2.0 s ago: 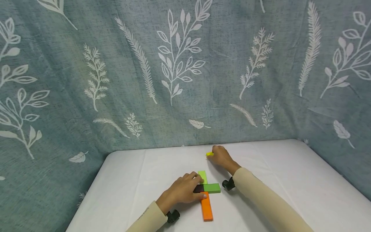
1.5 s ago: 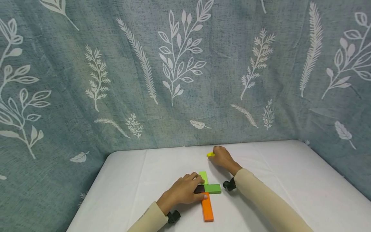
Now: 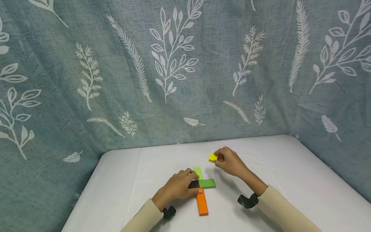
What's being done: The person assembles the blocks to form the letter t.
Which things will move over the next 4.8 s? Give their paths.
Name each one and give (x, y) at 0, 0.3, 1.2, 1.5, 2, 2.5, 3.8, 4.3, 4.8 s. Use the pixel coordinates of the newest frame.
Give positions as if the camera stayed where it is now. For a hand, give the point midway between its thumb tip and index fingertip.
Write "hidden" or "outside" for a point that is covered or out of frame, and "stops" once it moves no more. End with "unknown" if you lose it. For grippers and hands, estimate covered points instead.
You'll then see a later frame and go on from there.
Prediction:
yellow square block: (213, 158) (215, 165) (218, 185) (218, 194) (213, 212) (213, 218) stops
right hand: (218, 157) (220, 164) (222, 184) (222, 193) (218, 210) (218, 216) stops

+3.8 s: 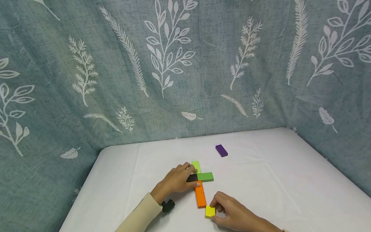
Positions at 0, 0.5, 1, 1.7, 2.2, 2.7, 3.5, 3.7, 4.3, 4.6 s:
right hand: (214, 210) (214, 209) (214, 210) (214, 209) (213, 205) (220, 182) (228, 149) (227, 146) (224, 149) (224, 149)

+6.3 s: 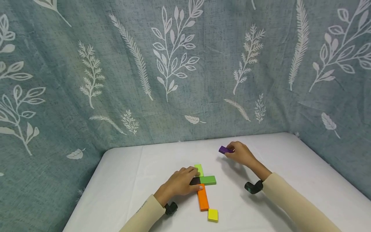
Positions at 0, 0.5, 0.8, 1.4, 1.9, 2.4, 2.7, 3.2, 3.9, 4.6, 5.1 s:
purple rectangular block: (226, 151) (227, 159) (228, 166) (230, 186) (230, 207) (229, 211) stops
right hand: (229, 150) (229, 158) (231, 165) (232, 184) (232, 204) (231, 208) stops

